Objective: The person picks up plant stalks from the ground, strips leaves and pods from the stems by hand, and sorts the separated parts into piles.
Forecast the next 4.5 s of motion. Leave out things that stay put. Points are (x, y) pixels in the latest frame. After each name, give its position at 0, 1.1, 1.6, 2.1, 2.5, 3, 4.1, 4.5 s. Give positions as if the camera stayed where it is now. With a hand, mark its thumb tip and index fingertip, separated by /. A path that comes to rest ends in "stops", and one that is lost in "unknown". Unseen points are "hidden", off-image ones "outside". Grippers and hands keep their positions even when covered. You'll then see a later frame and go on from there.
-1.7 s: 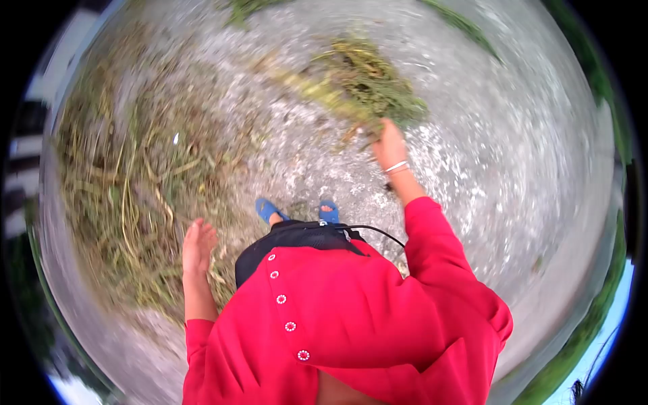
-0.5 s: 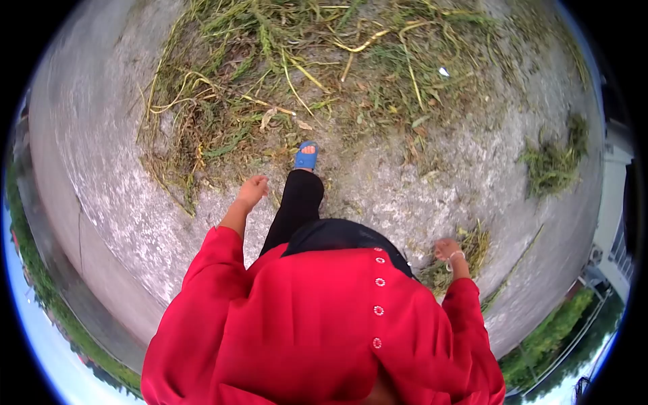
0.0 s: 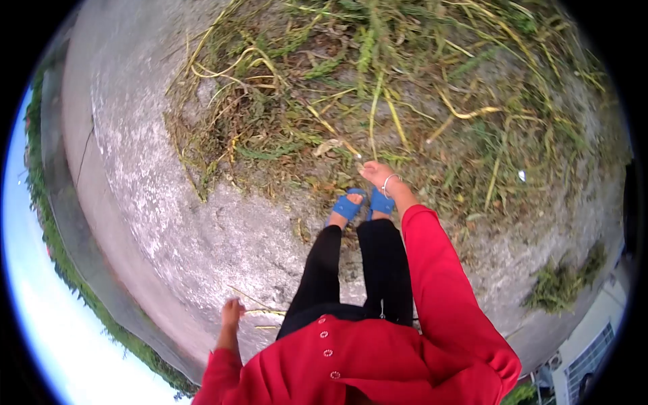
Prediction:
yellow stalk with withered brown leaves: (316, 115) (414, 133) (501, 265) (574, 343) (570, 358) (565, 352) (504, 357) (537, 314)
left hand: (236, 299)/(240, 301) (286, 228)/(292, 227) (494, 229)/(501, 240) outside outside outside outside (521, 391)/(516, 389)
right hand: (362, 173)/(366, 168) (486, 307)/(492, 308) outside (470, 388)/(478, 384) outside outside outside outside

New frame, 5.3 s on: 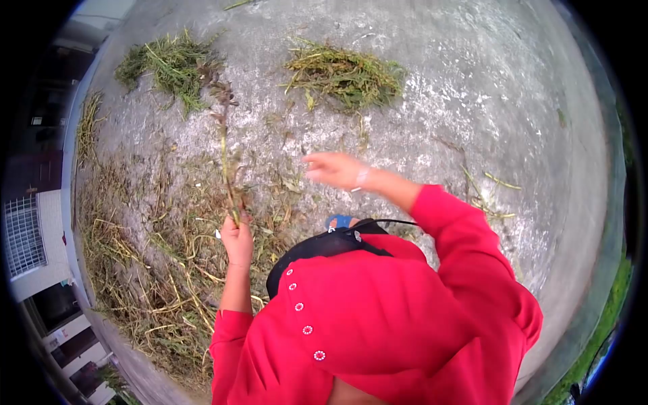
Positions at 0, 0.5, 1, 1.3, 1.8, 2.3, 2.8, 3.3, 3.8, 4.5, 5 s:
yellow stalk with withered brown leaves: (225, 152) (262, 119) (274, 60) hidden hidden hidden hidden hidden hidden hidden hidden
long thick bent yellow stalk: (288, 314) (288, 314) (288, 314) (288, 314) (288, 314) (290, 311) (293, 317) (274, 318) (233, 316) (68, 195) (118, 260)
pale green stalk with green pods: (295, 325) (295, 325) (295, 325) (295, 325) (295, 325) (292, 320) (282, 328) (256, 306) (181, 285) (113, 133) (131, 163)
left hand: (243, 215)/(245, 214) (273, 226)/(254, 206) (305, 318)/(304, 317) (335, 323)/(338, 322) (316, 319)/(320, 316) (285, 312)/(290, 309) (301, 296)/(304, 293) (283, 265)/(278, 260) (277, 358)/(271, 365) (157, 350)/(153, 348) (123, 308)/(131, 307)
right hand: (311, 178)/(305, 160) (260, 165)/(264, 169) (316, 64)/(323, 53) (299, 226)/(296, 224) (328, 228)/(335, 219) (363, 227)/(368, 223) (278, 251)/(282, 246) (270, 289)/(275, 285) (219, 251)/(226, 248) (192, 126)/(203, 129) (211, 163)/(223, 161)

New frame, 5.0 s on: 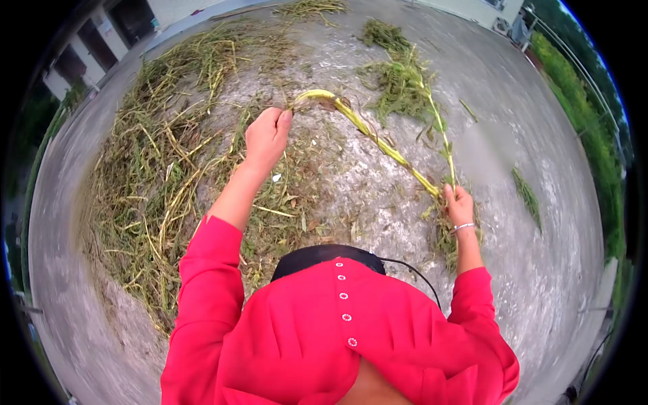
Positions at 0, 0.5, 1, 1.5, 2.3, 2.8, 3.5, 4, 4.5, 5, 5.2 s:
long thick bent yellow stalk: (339, 104) (326, 212) (285, 149) (293, 182) (307, 179) (317, 152) (305, 170) (287, 153) (275, 172) (241, 169) (249, 159)
pale green stalk with green pods: (438, 122) (427, 110) (400, 109) (414, 109) (435, 131) (372, 111) (333, 109) (273, 110) (266, 121) (328, 132) (433, 159)
left hand: (290, 113)/(283, 121) (274, 208)/(268, 202) (241, 135)/(235, 143) (207, 144)/(235, 172) (266, 154)/(263, 153) (299, 155)/(286, 165) (286, 184)/(289, 182) (275, 139)/(283, 153) (275, 146)/(285, 152) (189, 127)/(201, 139) (203, 121)/(210, 133)
right hand: (445, 188)/(444, 195) (459, 137)/(470, 142) (420, 162)/(427, 172) (413, 171)/(420, 179) (433, 173)/(436, 182) (338, 150)/(338, 159) (326, 140)/(336, 160) (294, 161)/(308, 168) (279, 172)/(290, 177) (342, 174)/(355, 181) (424, 203)/(429, 215)

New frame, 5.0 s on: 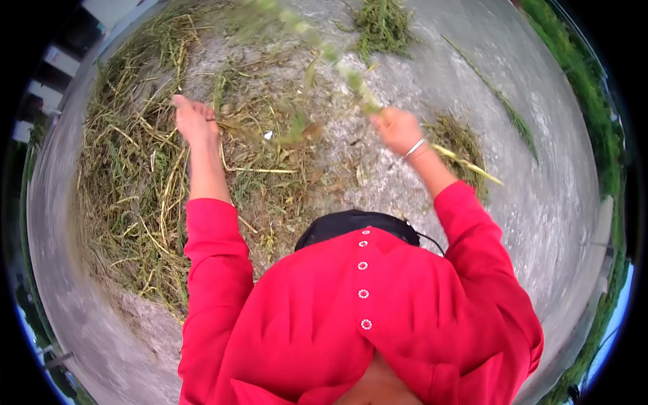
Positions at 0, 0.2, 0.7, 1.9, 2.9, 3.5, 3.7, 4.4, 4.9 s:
long thick bent yellow stalk: (248, 132) (255, 118) hidden hidden hidden hidden hidden hidden hidden
pale green stalk with green pods: (344, 73) (456, 95) (491, 234) (530, 229) (504, 210) (535, 189) (539, 178) (535, 167) (547, 125)
left hand: (174, 99)/(191, 109) (190, 87)/(202, 99) (410, 129)/(405, 129) (518, 194)/(528, 196) (507, 180)/(510, 180) (518, 179)/(515, 173) (517, 176)/(511, 171) (514, 151)/(511, 150) (538, 149)/(535, 151)
right hand: (371, 116)/(383, 123) (454, 140)/(457, 152) (475, 251)/(469, 259) (516, 246)/(508, 252) (528, 285)/(530, 284) (538, 210)/(531, 213) (545, 195)/(541, 197) (540, 188)/(536, 191) (541, 171)/(550, 168)

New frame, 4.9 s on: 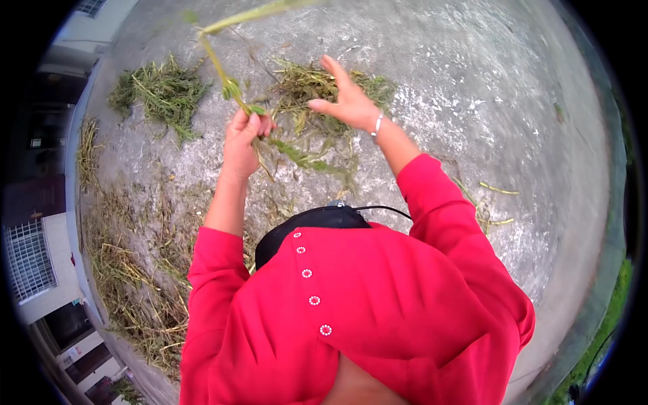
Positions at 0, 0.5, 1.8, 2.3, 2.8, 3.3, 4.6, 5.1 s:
pale green stalk with green pods: (223, 76) (114, 186) hidden hidden hidden hidden hidden hidden
thin crooked yellow stalk: hidden (243, 282) (243, 282) (243, 282) (243, 282) (243, 282) (231, 294) (197, 334)
dark green leafy sprig: hidden hidden hidden (251, 292) (251, 292) (251, 292) (252, 299) (223, 343)
left hand: (258, 114)/(264, 115) (145, 196)/(157, 202) (266, 294)/(266, 296) (298, 342)/(301, 343) (300, 368)/(305, 366) (356, 364)/(361, 361) (307, 351)/(312, 349) (200, 348)/(199, 338)
right hand: (312, 100)/(327, 60) (422, 117)/(424, 124) (419, 225)/(418, 228) (416, 242)/(417, 244) (275, 239)/(280, 232) (245, 283)/(248, 277) (241, 285)/(239, 282) (210, 326)/(209, 321)

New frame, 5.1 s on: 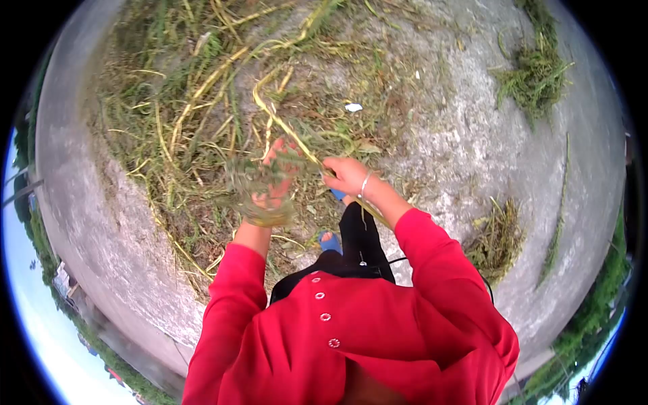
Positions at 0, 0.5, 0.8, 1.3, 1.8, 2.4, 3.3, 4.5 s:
thin crooked yellow stalk: (278, 122) (243, 269) (367, 304) (421, 332) (474, 339) (488, 349) (485, 331) (477, 324)
dark green leafy sprig: (265, 177) (441, 124) (503, 267) (506, 298) (512, 298) (521, 279) (535, 283) hidden
left hand: (264, 160)/(284, 142) (247, 287)/(258, 263) (329, 332)/(337, 322) (401, 361)/(401, 322) (477, 344)/(470, 340) (511, 347)/(495, 345) (506, 323)/(488, 333) (504, 312)/(490, 320)
right hand: (324, 179)/(329, 170) (403, 203)/(394, 205) (448, 288)/(413, 293) (447, 336)/(434, 324) (550, 306)/(527, 296) (479, 317)/(479, 305) (452, 367)/(460, 358) (477, 333)/(476, 321)

